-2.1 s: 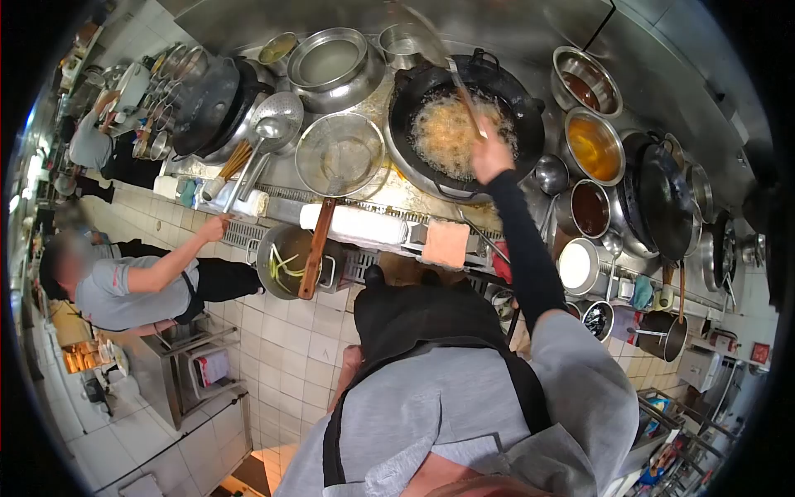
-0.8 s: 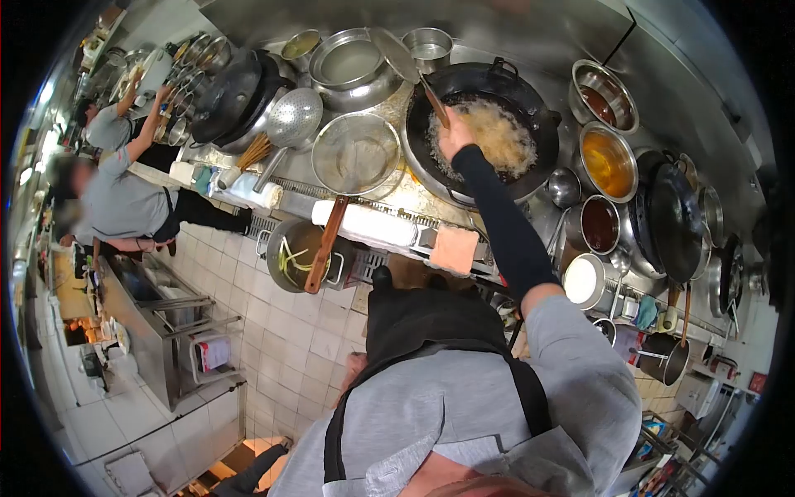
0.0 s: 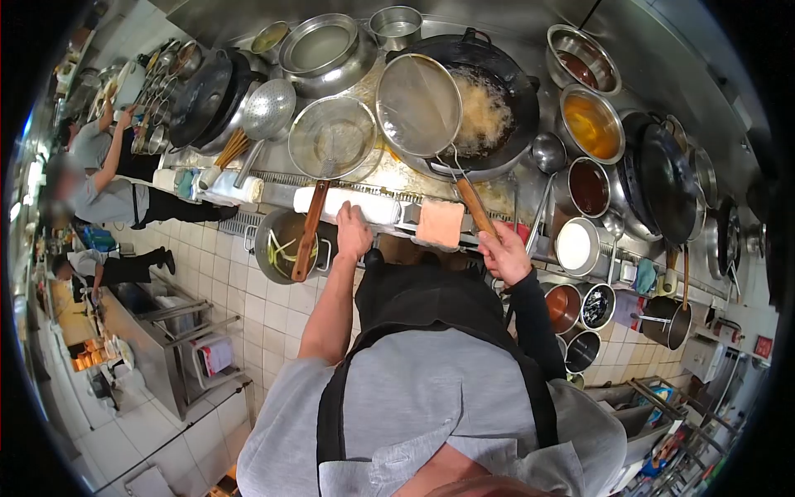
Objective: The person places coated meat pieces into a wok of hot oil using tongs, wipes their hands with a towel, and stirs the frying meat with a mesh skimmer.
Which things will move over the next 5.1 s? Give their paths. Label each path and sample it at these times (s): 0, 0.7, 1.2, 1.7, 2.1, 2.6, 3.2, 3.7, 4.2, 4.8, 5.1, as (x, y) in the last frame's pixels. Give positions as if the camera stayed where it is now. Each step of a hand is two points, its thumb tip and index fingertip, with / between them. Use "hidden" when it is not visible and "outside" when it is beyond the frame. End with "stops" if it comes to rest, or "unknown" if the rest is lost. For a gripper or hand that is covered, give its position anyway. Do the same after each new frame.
mesh skimmer with wooden handle: (419, 106) (503, 107) (467, 115) (483, 107) (445, 80) (446, 92) (443, 98) (450, 83) (492, 76) (510, 126) (507, 86)
coated meat pieces: (476, 114) (476, 114) (431, 120) (448, 117) (436, 113) (435, 115) (448, 107) (450, 110) (450, 101) stops
right hand: (480, 235)/(478, 231) (510, 199)/(515, 184) (511, 213)/(508, 193) (510, 223)/(516, 201) (503, 192)/(509, 161) (504, 216)/(511, 184) (502, 219)/(508, 187) (502, 196)/(510, 165) (529, 204)/(542, 174) (516, 245)/(513, 225) (508, 209)/(522, 187)

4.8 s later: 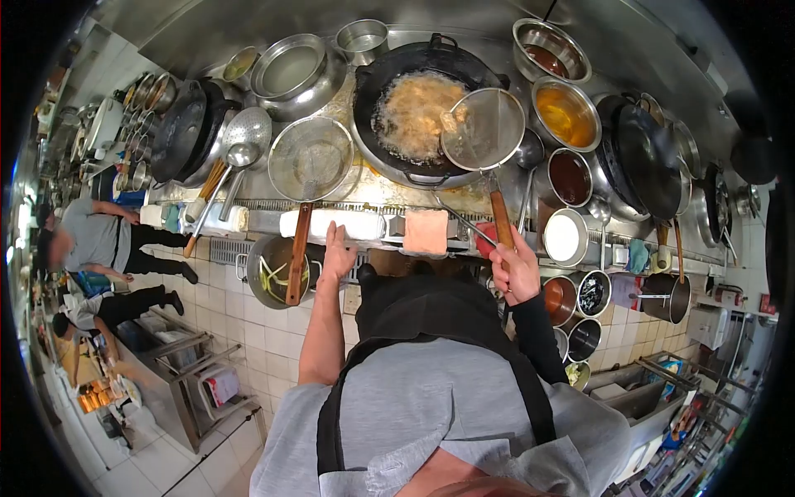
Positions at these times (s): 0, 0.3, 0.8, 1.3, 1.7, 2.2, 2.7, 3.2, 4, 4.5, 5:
mesh skimmer with wooden handle: (482, 129) (475, 89) (341, 28) (427, 56) (470, 97) (438, 106) (450, 107) (444, 85) (486, 81) (441, 83) (361, 38)
coated meat pieces: (422, 116) (422, 116) (422, 116) (422, 116) (422, 116) (406, 115) (417, 122) (423, 123) (423, 123) (418, 128) (416, 120)
right hand: (501, 245)/(496, 226) (490, 211)/(501, 187) (394, 118)/(398, 87) (477, 167)/(486, 138) (501, 188)/(507, 170) (488, 185)/(484, 171) (500, 220)/(504, 195) (495, 191)/(501, 165) (534, 195)/(543, 167) (490, 165)/(489, 151) (432, 134)/(436, 110)

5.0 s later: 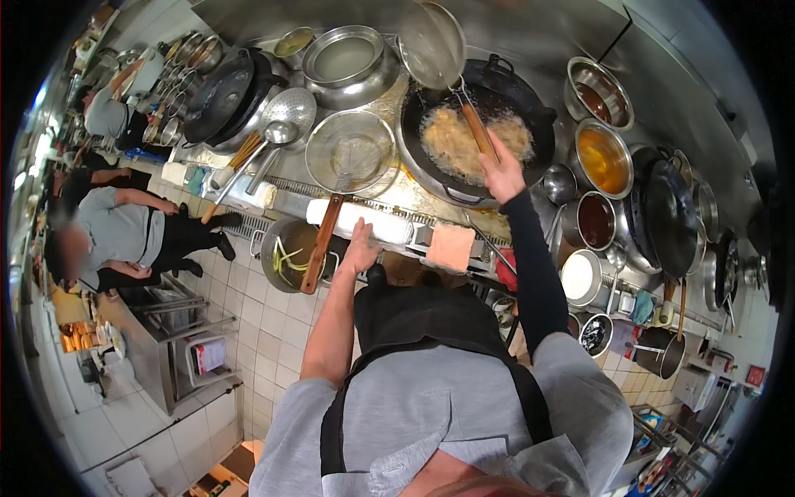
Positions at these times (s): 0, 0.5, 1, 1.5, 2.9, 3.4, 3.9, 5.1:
mesh skimmer with wooden handle: (432, 46) (397, 46) (551, 121) (502, 136) (500, 120) (474, 116) (474, 132) (516, 143)
right hand: (482, 156)/(489, 132) (452, 134)/(458, 112) (551, 234)/(565, 211) (520, 225)/(523, 208) (545, 249)/(552, 217) (528, 246)/(536, 214) (519, 243)/(528, 213) (531, 233)/(532, 215)

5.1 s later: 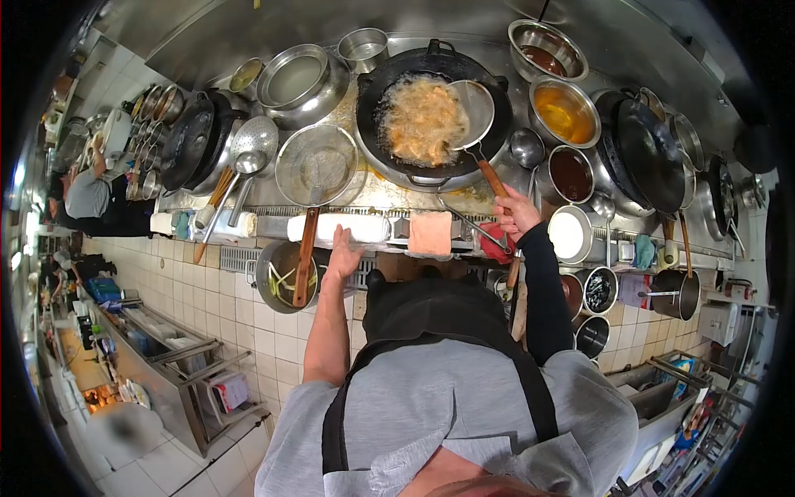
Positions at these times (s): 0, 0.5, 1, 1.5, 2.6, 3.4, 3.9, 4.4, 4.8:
mesh skimmer with wooden handle: (465, 116) (458, 127) (466, 98) (450, 98) (482, 110) (464, 118) (471, 84) (426, 102) (415, 119)
coated meat pieces: (424, 121) (419, 127) (420, 126) (420, 126) (420, 126) (421, 127) (416, 131) (416, 131) (440, 123)
right hand: (500, 199)/(500, 183) (510, 229)/(508, 207) (501, 208)/(508, 183) (493, 206)/(500, 182) (505, 205)/(513, 185) (504, 232)/(510, 207) (505, 202)/(516, 176) (488, 225)/(492, 198) (470, 224)/(471, 200)

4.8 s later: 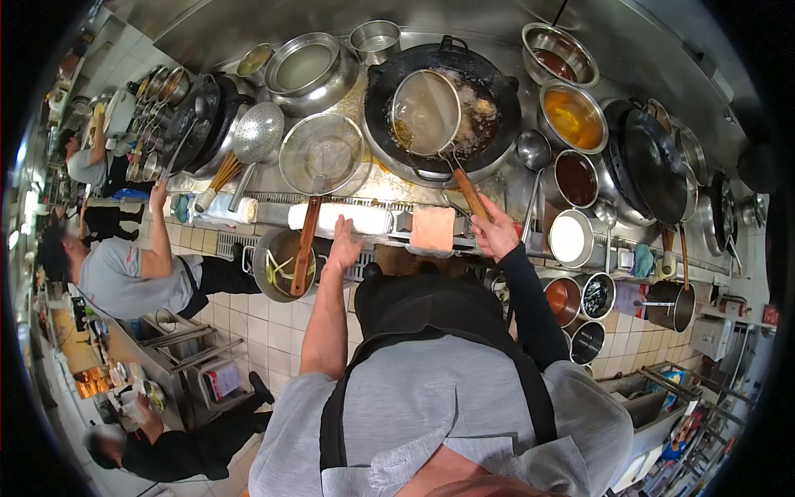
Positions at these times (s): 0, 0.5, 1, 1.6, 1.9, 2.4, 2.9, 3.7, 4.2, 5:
mesh skimmer with wooden handle: (426, 113) (346, 75) (336, 56) (482, 95) (455, 107) (468, 121) (476, 86) (440, 101) (436, 92) (471, 76)
coated meat pieces: (452, 118) (436, 112) (436, 112) (436, 112) (421, 118) (430, 126) stops
left hand: (363, 242)/(349, 220) (363, 242)/(349, 220) (363, 241)/(348, 219) (365, 225)/(351, 217) (366, 224)/(353, 219) (365, 226)/(353, 219) (364, 227)/(353, 218) stops
right hand: (475, 220)/(478, 197) (419, 176)/(422, 148) (404, 145)/(407, 117) (508, 184)/(516, 164) (492, 193)/(494, 176) (519, 231)/(522, 207) (516, 208)/(525, 179) (498, 220)/(502, 186) (499, 215)/(505, 181) (506, 194)/(518, 164)

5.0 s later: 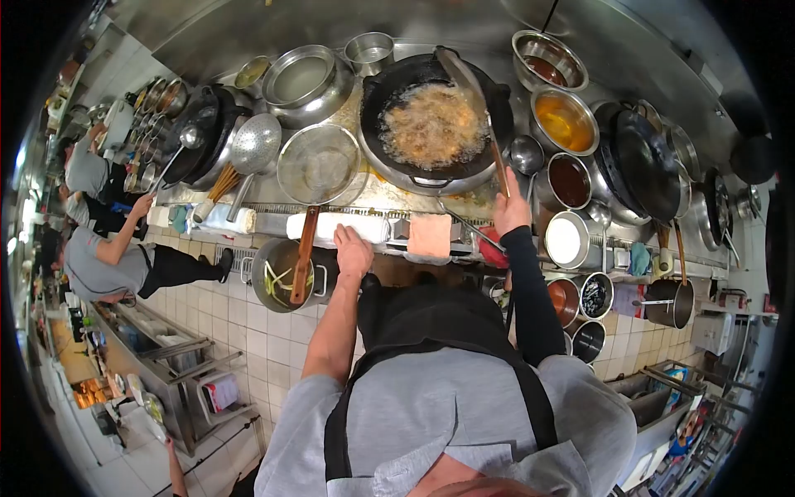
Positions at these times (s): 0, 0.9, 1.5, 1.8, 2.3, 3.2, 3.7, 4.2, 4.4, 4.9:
mesh skimmer with wooden handle: (463, 83) (486, 106) (456, 115) (453, 129) (476, 131) (419, 120) (376, 98) (347, 58) (416, 64) (474, 103)
right hand: (501, 197)/(511, 168) (523, 225)/(533, 200) (560, 210)/(556, 178) (552, 209)/(547, 180) (539, 225)/(536, 205) (472, 220)/(475, 197) (432, 190)/(432, 167) (405, 147)/(409, 121) (465, 168)/(474, 147) (497, 189)/(501, 175)

